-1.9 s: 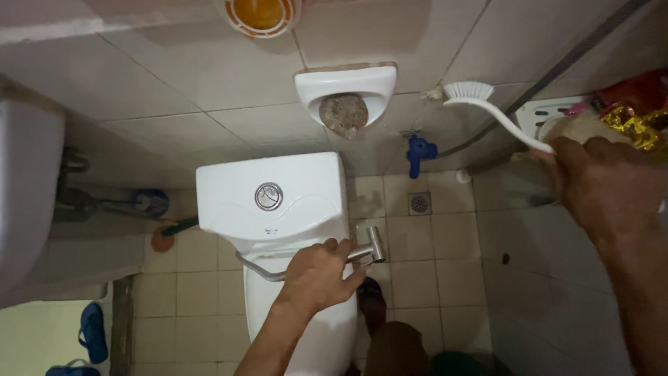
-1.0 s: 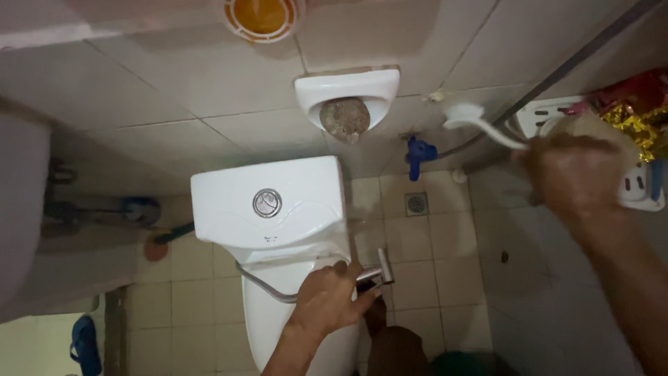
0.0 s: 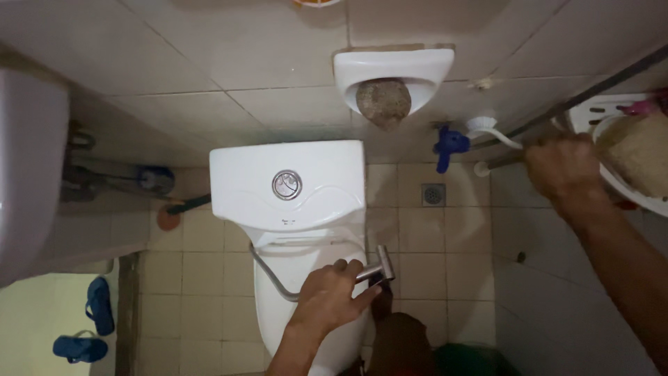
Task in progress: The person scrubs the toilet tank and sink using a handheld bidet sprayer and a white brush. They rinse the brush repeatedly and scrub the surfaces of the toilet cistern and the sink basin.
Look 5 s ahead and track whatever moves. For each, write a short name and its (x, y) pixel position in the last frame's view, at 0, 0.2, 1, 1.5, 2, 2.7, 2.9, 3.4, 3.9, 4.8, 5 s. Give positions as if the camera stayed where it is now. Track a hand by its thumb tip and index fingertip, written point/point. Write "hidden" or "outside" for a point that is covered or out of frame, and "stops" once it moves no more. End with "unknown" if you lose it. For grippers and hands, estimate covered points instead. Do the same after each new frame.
white scrub brush: (500, 136) (515, 127) (463, 138) (414, 143) (454, 127) (409, 146) (407, 148) (444, 130) (413, 150) (500, 137) (521, 169)
metal bidet sprayer with hose: (371, 269) (371, 269) (367, 267) (366, 266) (398, 275) (389, 295) (384, 295) (390, 291) (387, 287) (400, 314) (395, 315)
left hand: (375, 291)/(357, 278) (376, 287)/(358, 274) (370, 287)/(354, 267) (369, 286)/(352, 271) (391, 294)/(381, 278) (380, 310)/(371, 297) (385, 317)/(369, 294) (384, 311)/(374, 295) (381, 307)/(371, 291) (397, 337)/(383, 316) (397, 336)/(384, 312)
right hand: (538, 155)/(547, 161) (552, 153)/(566, 153) (496, 171)/(517, 162) (435, 154)/(444, 152) (489, 159)/(502, 151) (437, 161)/(444, 159) (431, 164)/(440, 163) (477, 160)/(498, 157) (432, 166)/(445, 162) (524, 178)/(546, 189) (543, 211)/(555, 213)

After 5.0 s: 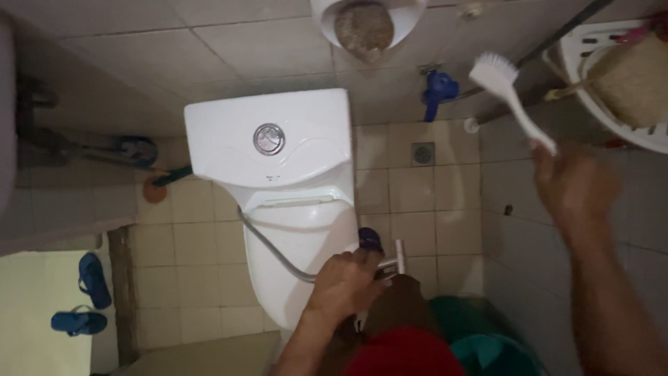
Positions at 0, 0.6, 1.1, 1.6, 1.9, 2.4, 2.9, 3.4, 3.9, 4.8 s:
white scrub brush: (516, 106) (483, 157) (483, 96) (458, 158) (478, 126) (450, 163) (464, 108) (476, 130) (463, 146) (615, 2)
metal bidet sprayer with hose: (387, 263) (397, 258) (415, 255) (435, 258) (446, 258) (442, 247) (451, 241) (444, 244) (441, 241) (385, 255)
left hand: (389, 283)/(376, 261) (399, 280)/(386, 256) (415, 277)/(401, 251) (434, 278)/(418, 257) (438, 278)/(430, 261) (432, 268)/(424, 250) (438, 260)/(433, 241) (429, 261)/(421, 245) (430, 262)/(420, 244) (392, 276)/(372, 253)
right hand: (538, 147)/(550, 150) (492, 194)/(481, 200) (490, 131)/(484, 146) (465, 182)/(464, 195) (484, 165)/(478, 178) (459, 190)/(459, 202) (472, 144)/(465, 159) (481, 169)/(472, 181) (470, 175)/(465, 189) (564, 91)/(531, 104)

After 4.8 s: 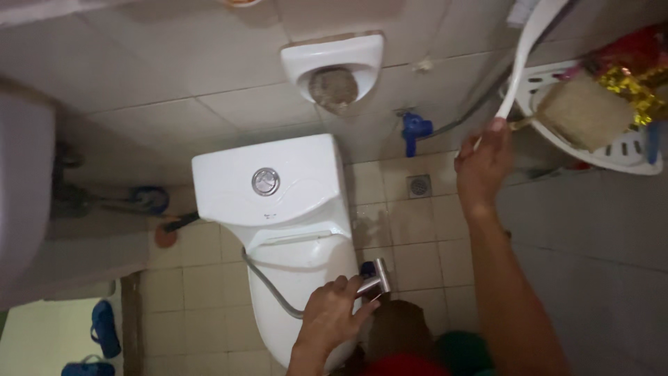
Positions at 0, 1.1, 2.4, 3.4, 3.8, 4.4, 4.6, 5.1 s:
white scrub brush: (521, 57) (434, 111) (386, 157) (350, 167) (366, 219) (342, 166) (338, 195) (349, 211)
metal bidet sprayer with hose: (369, 283) (358, 280) (371, 283) (359, 287) (358, 287) (348, 290) (347, 289) (331, 304)
left hand: (376, 302)/(358, 281) (364, 299)/(347, 280) (373, 299)/(358, 286) (364, 307)/(348, 288) (363, 308)/(349, 285) (352, 307)/(338, 294) (353, 308)/(338, 294) (337, 322)/(321, 311)
right hand: (499, 126)/(477, 139) (429, 160)/(418, 172) (402, 190)/(399, 209) (373, 191)/(369, 213) (389, 252)/(383, 271) (359, 191)/(367, 195) (354, 216)/(366, 221) (371, 247)/(373, 238)

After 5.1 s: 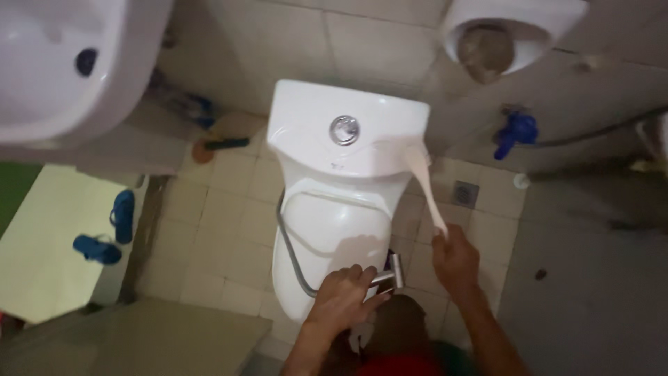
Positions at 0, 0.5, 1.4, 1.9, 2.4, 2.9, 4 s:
white scrub brush: (427, 190) (392, 149) (340, 172) (430, 183) (446, 247) (422, 259) (323, 215)
metal bidet sprayer with hose: (383, 276) (355, 270) (346, 257) (341, 274) (327, 308) (320, 297) (256, 249)
left hand: (385, 297)/(369, 279) (361, 289)/(344, 267) (357, 274)/(340, 256) (345, 295)/(332, 273) (330, 331)/(321, 305) (324, 320)/(314, 297) (247, 270)/(257, 240)
right hand: (438, 235)/(441, 227) (403, 186)/(408, 182) (363, 203)/(374, 205) (434, 228)/(439, 233) (438, 293)/(441, 285) (420, 303)/(433, 286) (314, 253)/(334, 238)

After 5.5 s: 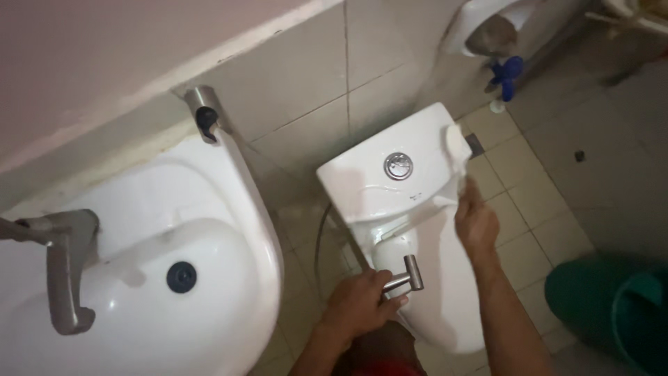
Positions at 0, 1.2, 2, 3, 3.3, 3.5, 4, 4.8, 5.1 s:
white scrub brush: (461, 165) (386, 187) (380, 171) (376, 211) (389, 178) (417, 149) (387, 161) (456, 190) (472, 143)
metal bidet sprayer with hose: (399, 279) (387, 275) (385, 287) (381, 293) (389, 293) (394, 290) (417, 272) (418, 279) (407, 290)
left hand: (403, 302)/(388, 283) (392, 297)/(381, 273) (392, 307)/(378, 291) (389, 315)/(374, 292) (395, 315)/(383, 293) (400, 310)/(387, 289) (420, 297)/(400, 272) (423, 303)/(402, 282) (412, 314)/(391, 302)
right hand: (464, 194)/(468, 177) (410, 225)/(408, 204) (393, 213)/(391, 197) (398, 248)/(398, 230) (407, 209)/(405, 191) (433, 180)/(433, 163) (407, 186)/(407, 174) (473, 225)/(474, 207) (480, 174)/(483, 158)

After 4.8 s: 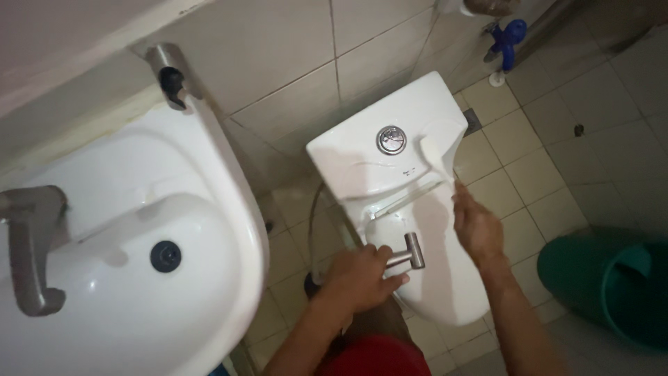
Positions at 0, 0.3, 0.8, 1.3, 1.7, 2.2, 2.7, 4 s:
white scrub brush: (439, 166) (454, 117) (354, 128) (357, 132) (445, 92) (435, 151) (428, 162) (383, 120)
metal bidet sprayer with hose: (400, 257) (390, 269) (372, 262) (365, 266) (373, 263) (422, 245) (428, 246) (374, 254)
left hand: (405, 280)/(385, 260) (395, 292)/(375, 281) (380, 283)/(365, 263) (376, 286)/(361, 270) (382, 283)/(367, 269) (425, 258)/(410, 247) (429, 262)/(415, 248) (379, 273)/(365, 262)
right hand: (457, 201)/(457, 183) (463, 148)/(466, 132) (367, 161)/(369, 143) (378, 159)/(375, 144) (457, 120)/(458, 109) (444, 182)/(446, 168) (438, 198)/(444, 181) (395, 155)/(398, 138)

